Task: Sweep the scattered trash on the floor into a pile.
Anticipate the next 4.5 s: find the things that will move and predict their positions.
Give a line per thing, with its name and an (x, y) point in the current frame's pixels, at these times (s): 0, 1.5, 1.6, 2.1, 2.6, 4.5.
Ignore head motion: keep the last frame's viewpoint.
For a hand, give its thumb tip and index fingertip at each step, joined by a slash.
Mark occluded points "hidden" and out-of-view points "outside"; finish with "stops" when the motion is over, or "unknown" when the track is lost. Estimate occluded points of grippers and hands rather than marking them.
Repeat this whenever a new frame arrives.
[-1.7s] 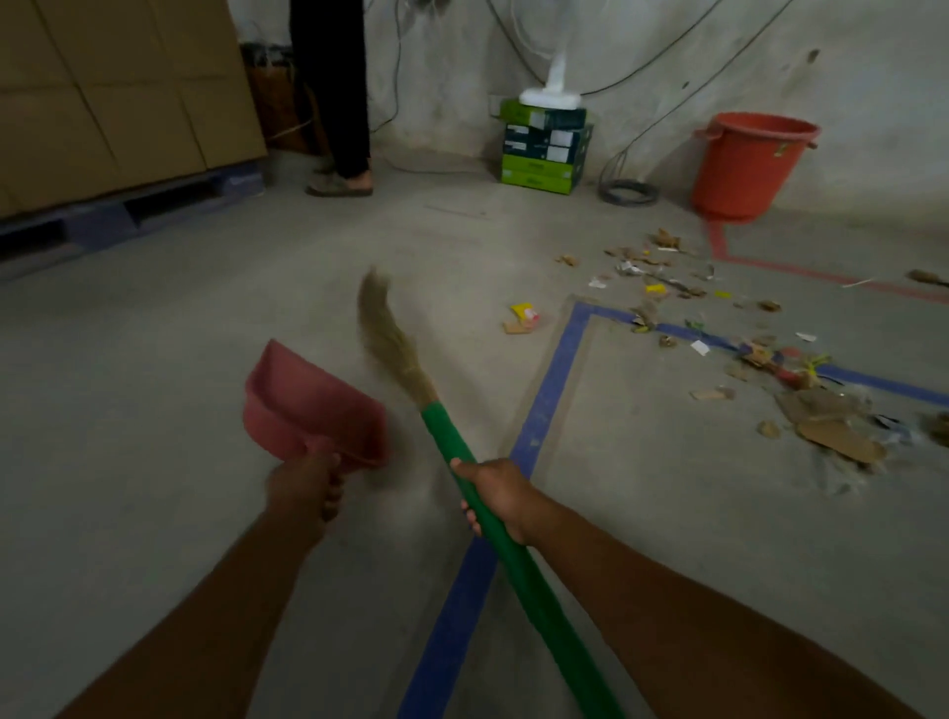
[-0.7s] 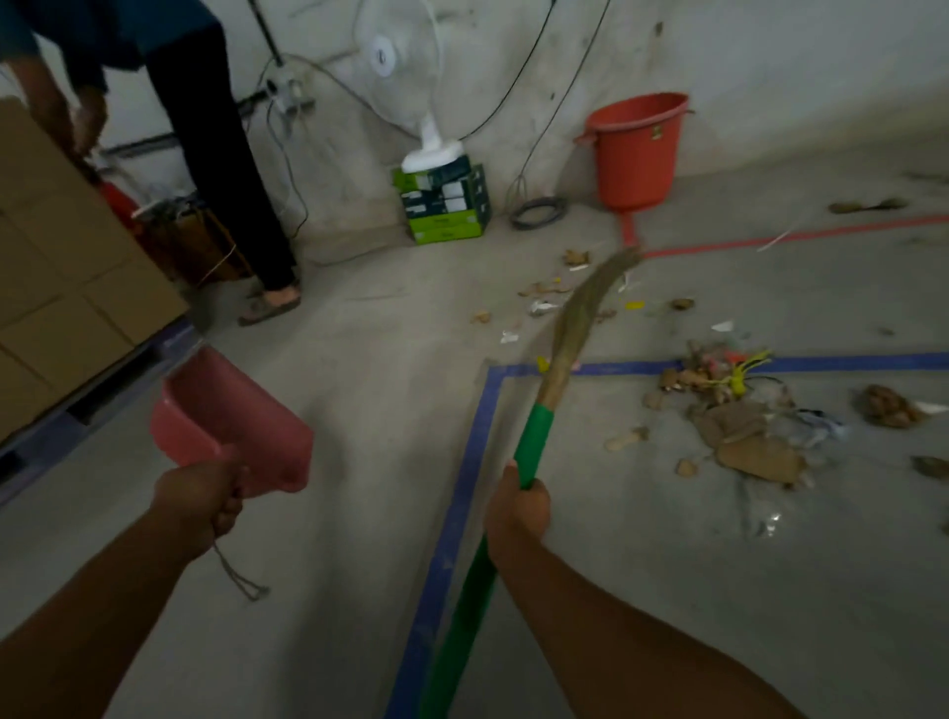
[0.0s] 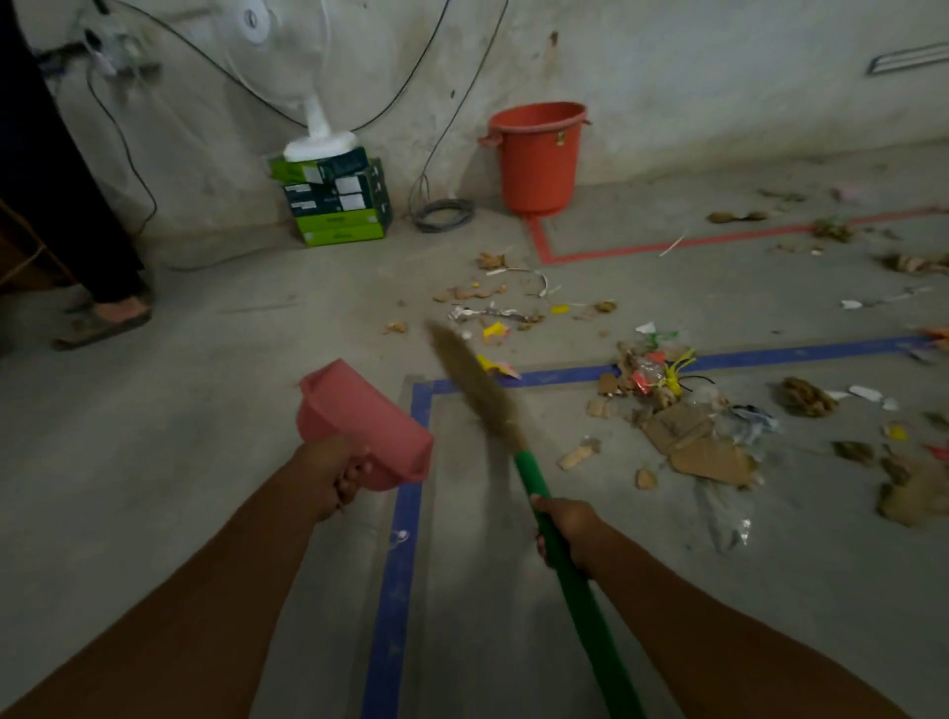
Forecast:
pink plastic dustpan: (365, 424) (268, 371) (221, 382) (213, 389) (321, 343) (412, 220)
grass broom with green handle: (529, 474) (426, 377) (379, 391) (425, 409) (486, 376) (494, 297)
left hand: (363, 456)/(361, 457) (308, 391)/(313, 398) (274, 402)/(276, 411) (252, 431)/(247, 440) (348, 394)/(341, 392) (442, 238)/(439, 249)
right hand: (531, 507)/(535, 530) (427, 392)/(431, 414) (384, 410)/(387, 431) (423, 423)/(421, 444) (480, 397)/(477, 418) (490, 311)/(492, 322)

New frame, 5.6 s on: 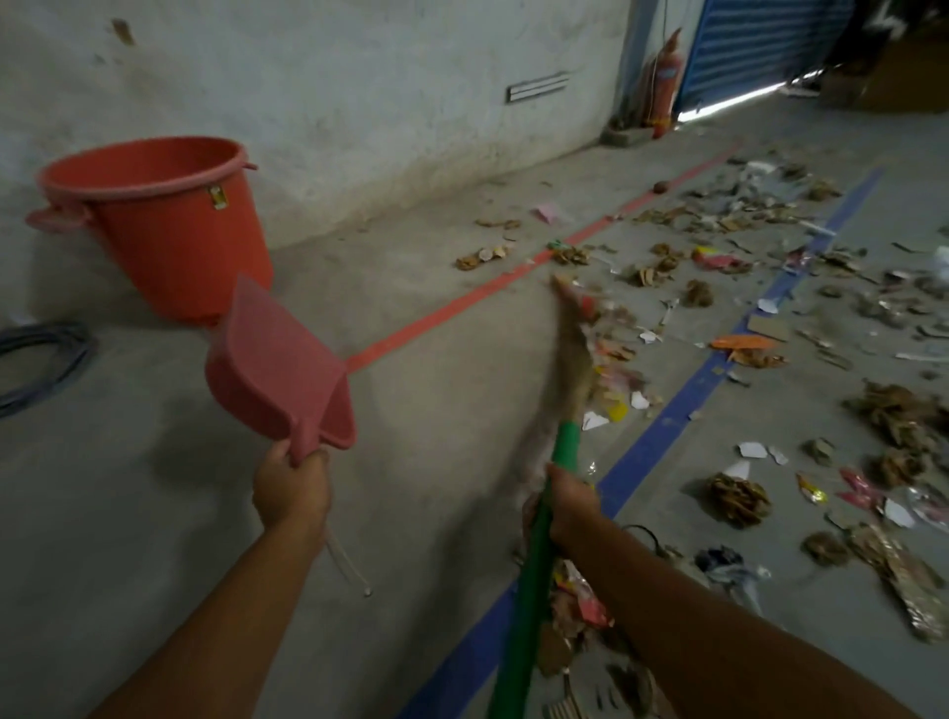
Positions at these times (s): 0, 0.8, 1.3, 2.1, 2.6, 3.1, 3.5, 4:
pink plastic dustpan: (279, 371) (285, 138) (379, 240) (492, 253) (440, 180) (410, 159) (414, 153) (488, 169)
grass broom with green handle: (565, 452) (543, 311) (497, 334) (662, 315) (593, 213) (475, 222) (481, 244) (599, 252)
cardboard, paper and wrapper scraps: (727, 348) (773, 287) (773, 287) (788, 256) (724, 167) (724, 167) (724, 167) (699, 204)
left hand: (315, 440)/(311, 452) (299, 235)/(312, 241) (388, 291)/(396, 289) (507, 280)/(505, 308) (462, 213)/(461, 227) (413, 199)/(414, 193) (413, 188)/(415, 185) (483, 196)/(483, 193)
right hand: (540, 465)/(535, 490) (522, 312)/(518, 335) (499, 355)/(508, 375) (633, 337)/(632, 347) (579, 226)/(581, 246) (469, 229)/(468, 244) (473, 250)/(473, 266) (587, 248)/(574, 269)

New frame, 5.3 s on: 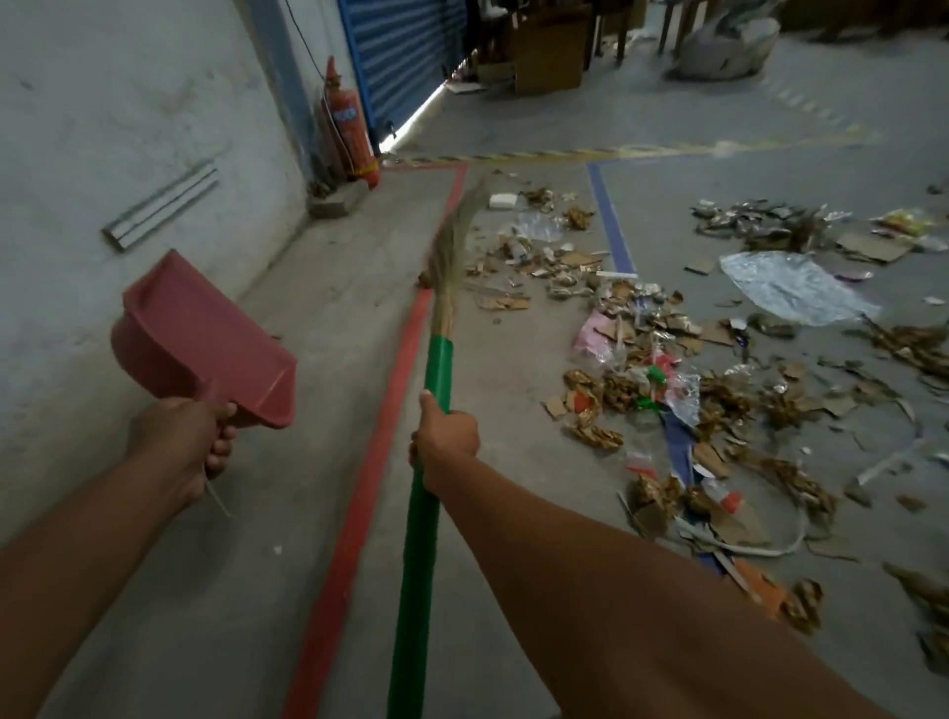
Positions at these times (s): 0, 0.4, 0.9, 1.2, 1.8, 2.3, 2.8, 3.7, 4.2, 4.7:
pink plastic dustpan: (203, 345) (236, 305) (272, 265) (291, 274) (312, 270) (319, 240) (329, 122) outside outside (402, 87)
grass broom with green handle: (436, 388) (408, 375) (432, 332) (404, 336) (512, 355) (445, 299) (470, 199) outside outside (460, 132)
cardboard, paper and wrapper scraps: (697, 385) (697, 385) (697, 385) (697, 385) (700, 374) (729, 380) stops
left hand: (228, 409)/(228, 414) (255, 354)/(255, 356) (287, 298)/(284, 304) (306, 313)/(304, 317) (318, 317)/(313, 315) (322, 282)/(320, 282) (317, 175)/(320, 156) outside outside (390, 108)/(388, 103)
right hand: (420, 386)/(421, 424) (392, 386)/(402, 404) (423, 348)/(431, 365) (393, 346)/(402, 365) (490, 362)/(481, 378) (432, 302)/(431, 314) (442, 203)/(453, 218) outside outside/(405, 7) (453, 131)/(456, 141)

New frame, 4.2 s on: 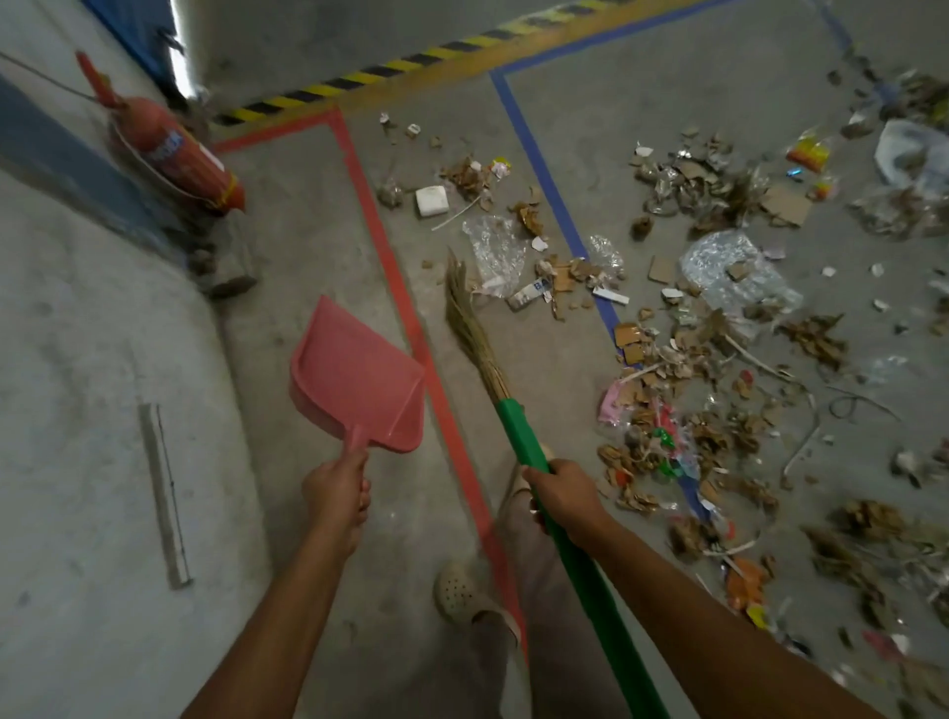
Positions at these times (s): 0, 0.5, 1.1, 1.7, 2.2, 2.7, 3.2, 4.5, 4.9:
pink plastic dustpan: (357, 379) (389, 304) (434, 302) (425, 296) (462, 294) (458, 281) (368, 253) (308, 174) (345, 141)
grass broom with green handle: (528, 442) (486, 351) (592, 382) (514, 358) (623, 382) (590, 377) (482, 297) (386, 196) (470, 235)
cardboard, paper and wrapper scraps: (704, 385) (704, 385) (706, 375) (670, 340) (695, 341) (751, 393) (751, 393) (751, 393) (565, 177)
small white box: (432, 200) (432, 200) (432, 200) (432, 200) (432, 200) (432, 200) (432, 200) (432, 200) (554, 237)
left hand: (366, 446)/(361, 468) (402, 353)/(402, 356) (425, 347)/(426, 349) (418, 338)/(419, 341) (452, 338)/(453, 338) (448, 327)/(449, 330) (362, 304)/(362, 312) (314, 205)/(319, 210) (342, 163)/(342, 176)
right hand: (526, 470)/(535, 483) (486, 365)/(494, 376) (579, 396)/(569, 402) (509, 368)/(507, 381) (611, 395)/(598, 403) (572, 388)/(559, 400) (470, 318)/(470, 332) (382, 203)/(390, 218) (457, 243)/(448, 257)

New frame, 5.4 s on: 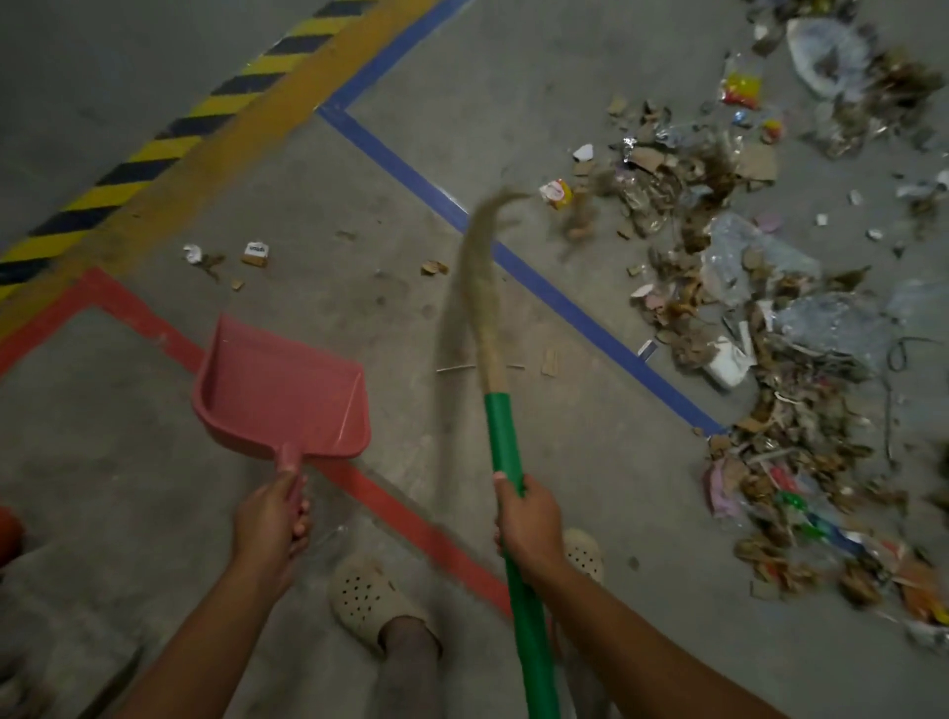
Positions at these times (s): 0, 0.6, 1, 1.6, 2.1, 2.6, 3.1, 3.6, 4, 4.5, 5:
pink plastic dustpan: (283, 391) (417, 400) (489, 359) (179, 374) outside (155, 265) (313, 141) (397, 103) (420, 24) (498, 8) (622, 28)
grass broom with green handle: (504, 434) (701, 489) (743, 456) (459, 380) (238, 379) (463, 313) (466, 250) (630, 257) (635, 188) (552, 156) (725, 228)
cardboard, paper and wrapper scraps: (771, 356) (839, 370) (928, 353) (734, 274) (734, 274) (647, 183) (764, 192) (778, 233) (787, 249) (787, 249) (844, 235)
left hand: (294, 463)/(308, 479) (420, 463)/(427, 484) (486, 428)/(496, 447) (205, 443)/(223, 469) (51, 457)/(71, 470) (177, 336)/(190, 348) (305, 214)/(310, 224) (376, 153)/(376, 170) (391, 80)/(393, 99) (472, 52)/(467, 70) (589, 55)/(582, 73)
right hand: (498, 471)/(497, 494) (685, 513)/(674, 540) (729, 488)/(713, 512) (458, 427)/(459, 451) (231, 393)/(266, 412) (442, 329)/(434, 354) (456, 268)/(458, 297) (611, 272)/(592, 293) (607, 215)/(587, 232) (545, 165)/(545, 189) (712, 233)/(696, 246)

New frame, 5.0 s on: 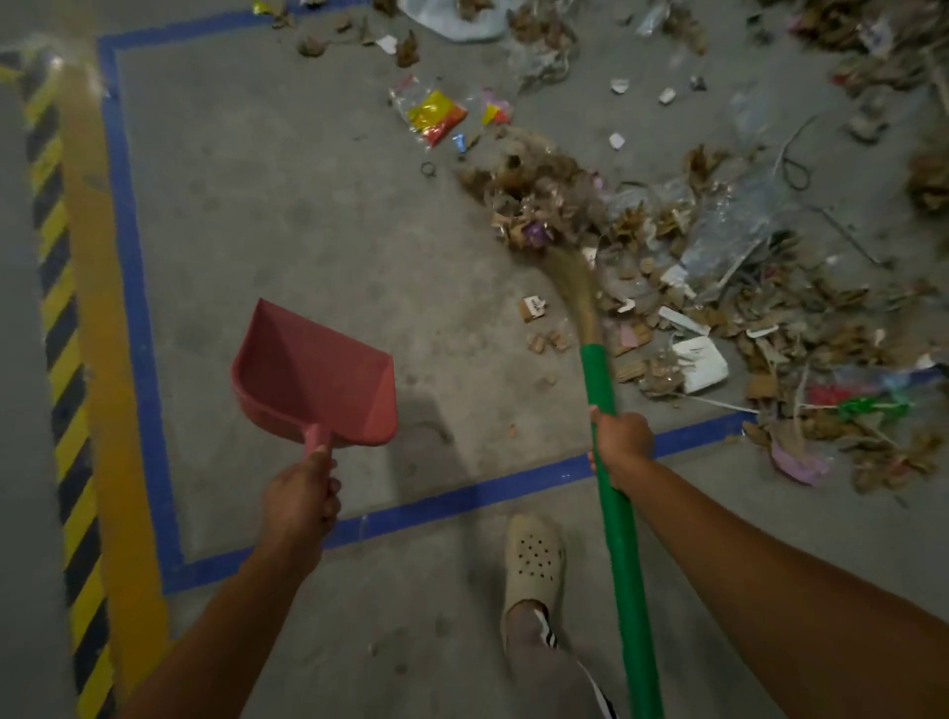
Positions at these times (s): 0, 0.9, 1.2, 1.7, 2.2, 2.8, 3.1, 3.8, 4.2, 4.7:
pink plastic dustpan: (316, 378) (352, 305) (383, 332) (526, 311) (560, 335) (653, 361) (748, 339) (781, 312) (733, 219) (744, 154)
grass broom with green handle: (599, 388) (587, 408) (566, 509) (778, 453) (732, 544) (930, 547) outside (912, 657) (767, 415) (843, 332)
cardboard, paper and wrapper scraps: (697, 274) (745, 248) (745, 248) (841, 255) (881, 282) (916, 290) outside (936, 246) (923, 207) outside
small white box: (698, 363) (698, 363) (698, 363) (698, 363) (698, 363) (853, 286) (870, 268) (912, 225) (912, 225) hidden
pink wrapper: (798, 463) (798, 463) (798, 463) (798, 463) (798, 463) (798, 463) (798, 463) (798, 463) (803, 398) (869, 161)
left hand: (323, 448)/(337, 461) (343, 361)/(351, 390) (378, 375)/(382, 409) (510, 362)/(509, 390) (546, 382)/(537, 412) (633, 402)/(627, 432) (722, 382)/(703, 414) (734, 368)/(733, 377) (682, 272)/(683, 275) (693, 215)/(699, 219)
right hand: (594, 407)/(596, 437) (578, 449)/(577, 479) (581, 557)/(595, 574) (770, 470)/(756, 501) (740, 610)/(762, 656) (922, 560)/(900, 592) (948, 599)/(938, 632) (842, 643)/(841, 658) (733, 419)/(737, 432) (812, 358)/(836, 365)

